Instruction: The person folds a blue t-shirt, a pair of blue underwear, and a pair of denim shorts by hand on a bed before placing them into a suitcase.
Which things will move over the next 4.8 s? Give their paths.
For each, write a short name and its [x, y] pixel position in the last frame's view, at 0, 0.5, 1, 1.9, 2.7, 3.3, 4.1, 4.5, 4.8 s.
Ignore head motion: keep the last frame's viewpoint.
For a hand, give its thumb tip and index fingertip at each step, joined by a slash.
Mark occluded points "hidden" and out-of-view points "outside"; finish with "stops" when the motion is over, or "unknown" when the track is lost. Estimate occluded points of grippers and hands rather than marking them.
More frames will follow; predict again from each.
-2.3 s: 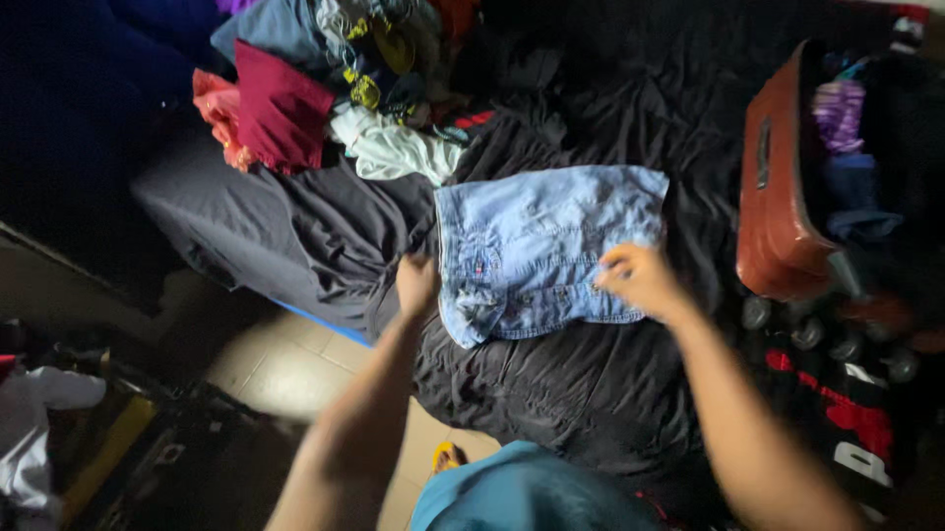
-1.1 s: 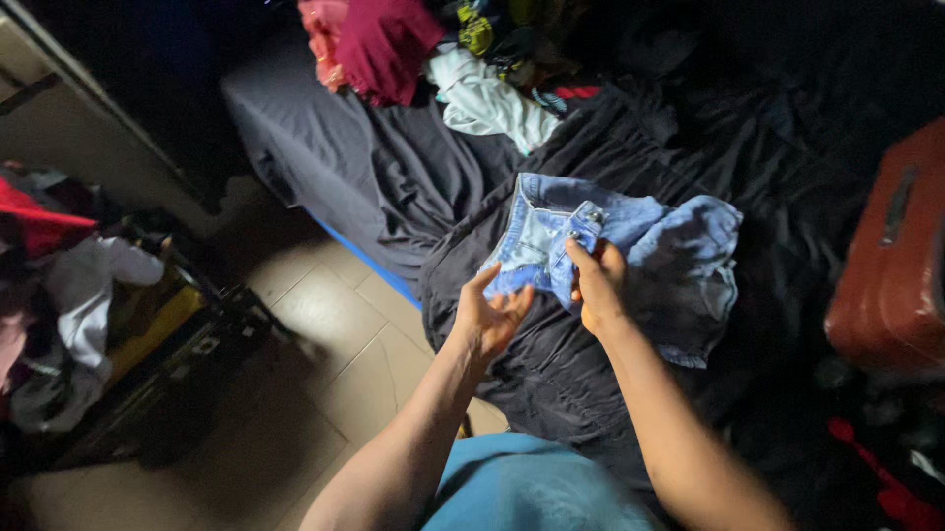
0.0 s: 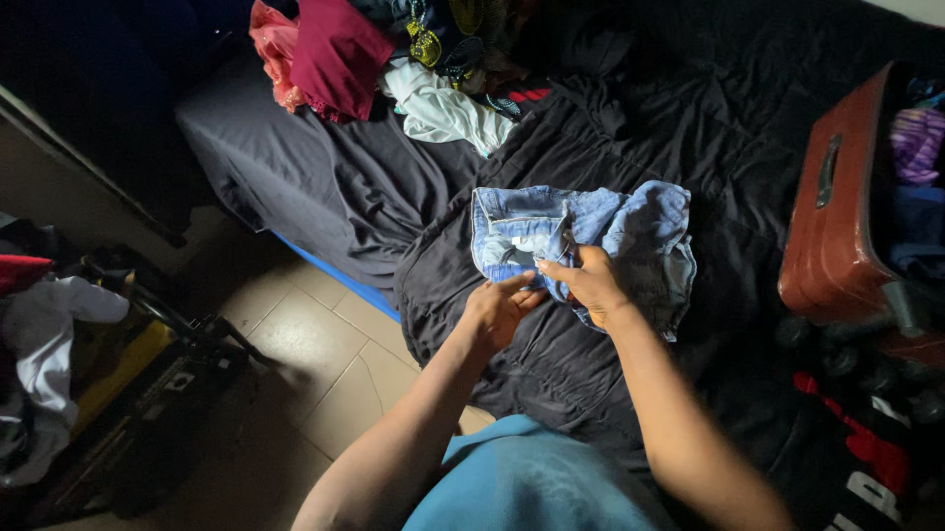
light blue denim button-front skirt: [594, 240] [598, 241] [597, 240] [600, 241] [596, 239] [613, 238] stops
left hand: [527, 276]/[528, 272] [526, 265]/[528, 268] [555, 272]/[548, 268] [551, 271]/[549, 263] [508, 253]/[511, 253] [497, 246]/[510, 241] [535, 255]/[542, 255] [545, 272]/[553, 259] [550, 262]/[553, 260]
right hand: [542, 266]/[547, 264] [547, 259]/[554, 260] [560, 257]/[560, 262] [559, 255]/[561, 264] [549, 279]/[547, 265] [538, 233]/[550, 226] [547, 235]/[554, 235] [558, 238]/[568, 235] [558, 246]/[561, 253]

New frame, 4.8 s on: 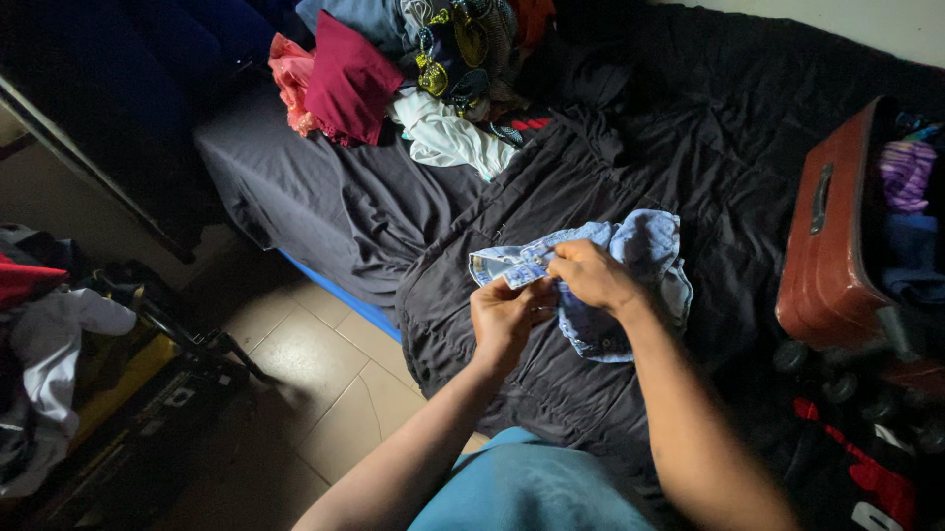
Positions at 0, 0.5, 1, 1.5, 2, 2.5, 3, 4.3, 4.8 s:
left hand: [545, 280]/[549, 278] [546, 282]/[540, 277] [549, 282]/[547, 274] [515, 271]/[519, 282] [519, 279]/[539, 285] [539, 282]/[535, 293] [553, 292]/[545, 288] [555, 288]/[547, 273] [543, 292]/[517, 239]
right hand: [553, 265]/[557, 272] [537, 276]/[549, 284] [559, 260]/[549, 266] [537, 301]/[536, 285] [547, 263]/[556, 258] [547, 267]/[552, 265] [550, 265]/[553, 265] [555, 268]/[552, 277] [582, 278]/[575, 274]

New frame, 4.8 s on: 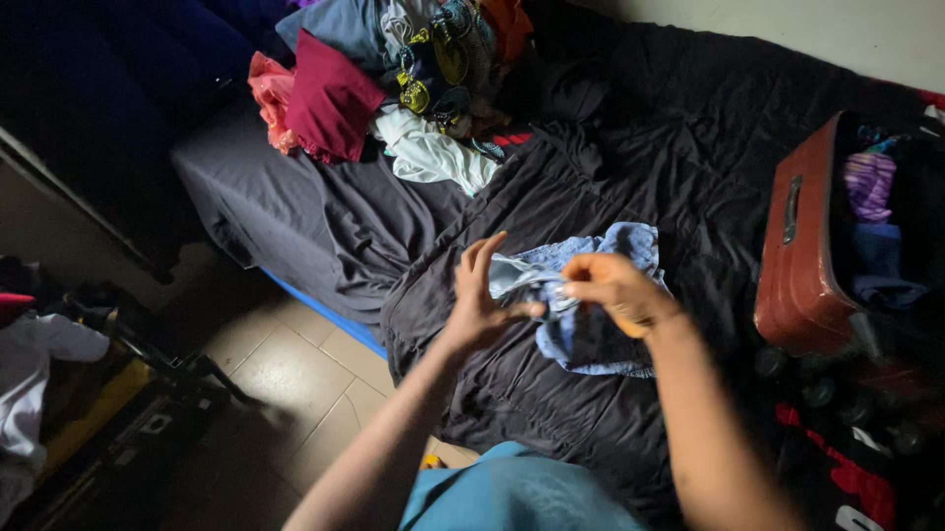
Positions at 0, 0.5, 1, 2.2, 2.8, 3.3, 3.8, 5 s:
light blue denim button-front skirt: [591, 283] [633, 203] [629, 143] [660, 121] [584, 259] [569, 272] [607, 293] [595, 243]
left hand: [530, 302]/[503, 251] [545, 115]/[537, 78] outside outside [485, 332]/[483, 316] [539, 377]/[534, 394] [564, 416]/[570, 431] [545, 276]/[514, 263]
right hand: [568, 287]/[561, 283] [865, 98]/[855, 94] [842, 63]/[886, 19] [862, 56]/[878, 20] [647, 360]/[646, 343] [683, 257]/[688, 272] [721, 230]/[729, 229] [562, 316]/[555, 266]

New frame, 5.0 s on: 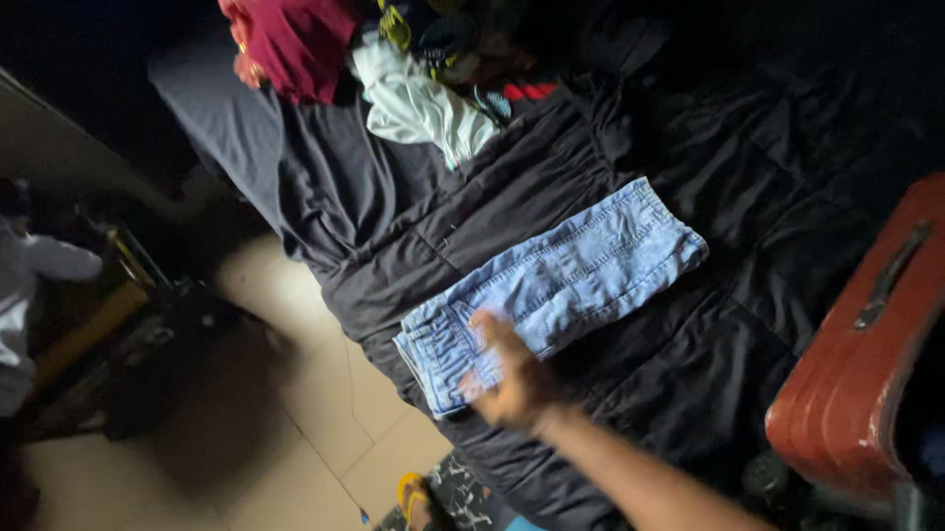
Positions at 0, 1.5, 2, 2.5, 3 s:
light blue denim button-front skirt: [549, 292] [544, 347] [519, 340] [612, 334] outside
left hand: [479, 315]/[449, 287] [538, 290]/[518, 250] [499, 372]/[496, 373] [616, 336]/[634, 347] outside
right hand: [475, 380]/[484, 315] [642, 296]/[682, 292] [542, 311]/[571, 275] [619, 323]/[609, 301] outside

